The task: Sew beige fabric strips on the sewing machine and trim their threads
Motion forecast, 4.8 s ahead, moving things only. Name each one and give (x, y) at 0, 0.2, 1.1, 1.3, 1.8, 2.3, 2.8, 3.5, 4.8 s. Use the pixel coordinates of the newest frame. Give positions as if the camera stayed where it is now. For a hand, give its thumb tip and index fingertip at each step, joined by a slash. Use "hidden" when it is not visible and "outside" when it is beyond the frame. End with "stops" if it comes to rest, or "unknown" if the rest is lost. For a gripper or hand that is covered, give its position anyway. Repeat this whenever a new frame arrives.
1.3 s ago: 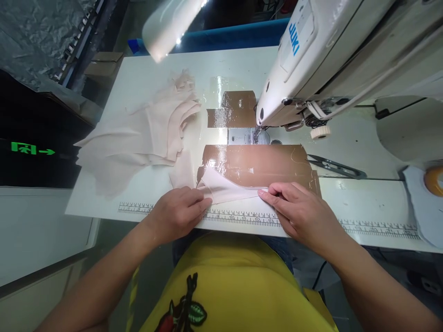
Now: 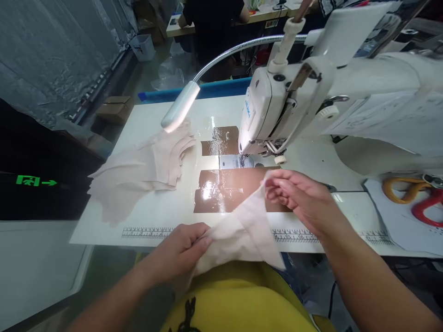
beige fabric strip: (235, 238) (234, 230) (251, 217) (253, 218) (253, 218) (253, 217) (254, 218) (254, 216) (255, 214)
left hand: (208, 239)/(202, 255) (214, 236)/(211, 244) (237, 185)/(242, 179) (238, 185)/(243, 176) (239, 185)/(244, 171) (240, 182)/(244, 168) (239, 182)/(245, 173) (239, 180)/(244, 177) (237, 179)/(239, 180)
right hand: (281, 183)/(273, 182) (269, 193)/(259, 186) (258, 188)/(239, 187) (258, 185)/(242, 184) (259, 183)/(244, 180) (258, 181)/(246, 179) (258, 184)/(250, 187) (260, 182)/(248, 182) (261, 183)/(251, 185)

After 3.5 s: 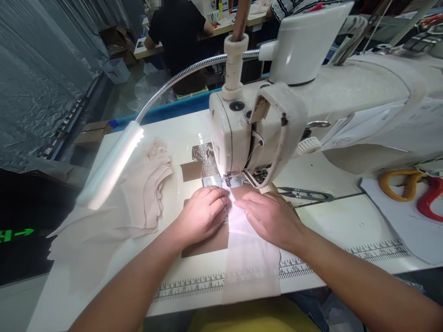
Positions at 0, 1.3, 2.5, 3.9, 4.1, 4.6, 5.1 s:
beige fabric strip: (251, 254) (251, 250) (249, 250) (248, 247) (249, 247) (247, 248) (244, 247)
right hand: (249, 207)/(236, 207) (251, 206)/(241, 209) (249, 204)/(236, 201) (252, 198)/(241, 205) (247, 199)/(239, 204) (249, 200)/(237, 203) (246, 198)/(235, 200)

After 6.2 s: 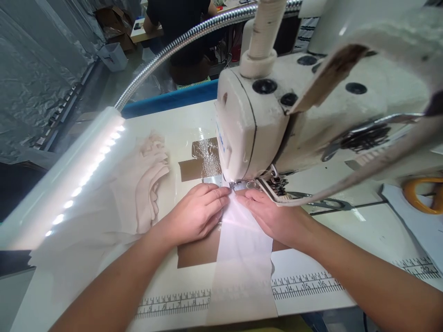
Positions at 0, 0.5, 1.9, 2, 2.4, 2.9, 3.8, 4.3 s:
beige fabric strip: (243, 258) (243, 258) (232, 257) (233, 257) (233, 258) (233, 258) (216, 259) (212, 250)
left hand: (222, 212)/(231, 203) (219, 213)/(233, 205) (222, 214)/(231, 205) (221, 213)/(230, 204) (224, 215)/(232, 203) (227, 221)/(231, 205) (208, 205)/(228, 196) (192, 264)/(218, 252)
right hand: (252, 203)/(238, 204) (252, 205)/(245, 209) (254, 206)/(244, 206) (255, 206)/(244, 208) (259, 210)/(245, 209) (256, 211)/(245, 210) (252, 202)/(239, 204) (250, 219)/(242, 217)

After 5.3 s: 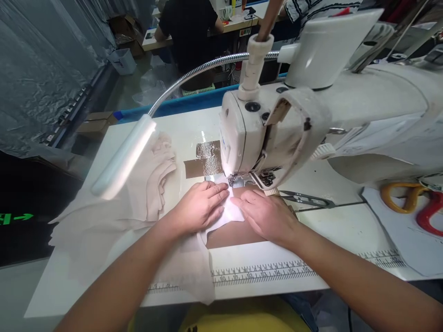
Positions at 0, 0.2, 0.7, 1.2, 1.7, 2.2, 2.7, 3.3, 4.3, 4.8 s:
beige fabric strip: (195, 243) (196, 246) (199, 254) (201, 253) (200, 257) (200, 256) (200, 257) (199, 250) (197, 244) (197, 245)
left hand: (224, 208)/(232, 193) (223, 208)/(232, 201) (240, 219)/(235, 218) (235, 220)/(237, 221) (234, 227)/(241, 219) (233, 230)/(242, 220) (235, 228)/(242, 221) (229, 215)/(234, 201) (226, 210)/(231, 205) (229, 215)/(235, 202)
right hand: (246, 206)/(233, 200) (248, 205)/(234, 199) (261, 228)/(249, 225) (260, 231)/(247, 224) (258, 232)/(243, 222) (260, 234)/(244, 224) (263, 231)/(246, 221) (258, 228)/(244, 221) (252, 220)/(239, 213) (252, 220)/(240, 213)

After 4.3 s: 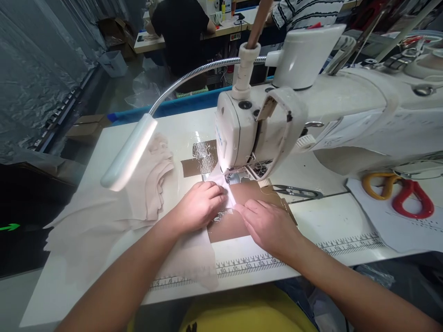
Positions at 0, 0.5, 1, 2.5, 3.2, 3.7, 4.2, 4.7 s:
beige fabric strip: (197, 240) (197, 240) (198, 239) (197, 232) (197, 223) stops
left hand: (224, 206)/(228, 201) (227, 209)/(232, 198) (227, 209)/(232, 196) (221, 202)/(229, 192) (221, 196)/(230, 190) stops
right hand: (249, 214)/(236, 208) (249, 214)/(237, 207) (248, 214)/(236, 207) (244, 207)/(235, 203) (243, 198)/(231, 191) (242, 192)/(231, 188) (240, 194)/(229, 190) (244, 197)/(231, 192)

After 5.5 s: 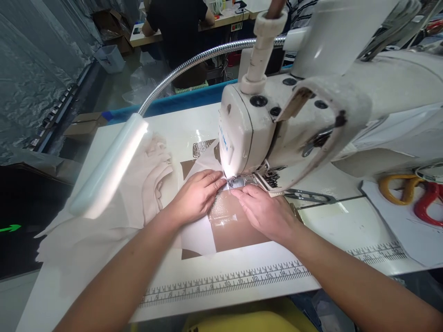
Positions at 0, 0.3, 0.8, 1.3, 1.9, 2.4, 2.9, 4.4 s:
beige fabric strip: (197, 223) (196, 223) (199, 248) (210, 261) (217, 257) (218, 258) (219, 259) (210, 269)
left hand: (216, 192)/(228, 182) (212, 191)/(219, 179) (226, 232)/(217, 215) (226, 225)/(235, 209) (231, 209)/(228, 192) (231, 208)/(230, 192) (230, 210)/(235, 199) (194, 238)/(195, 251)
right hand: (244, 199)/(231, 190) (244, 199)/(232, 191) (243, 210)/(228, 203) (244, 213)/(234, 214) (244, 202)/(232, 198) (244, 201)/(233, 196) (244, 205)/(237, 206) (246, 203)/(233, 196)

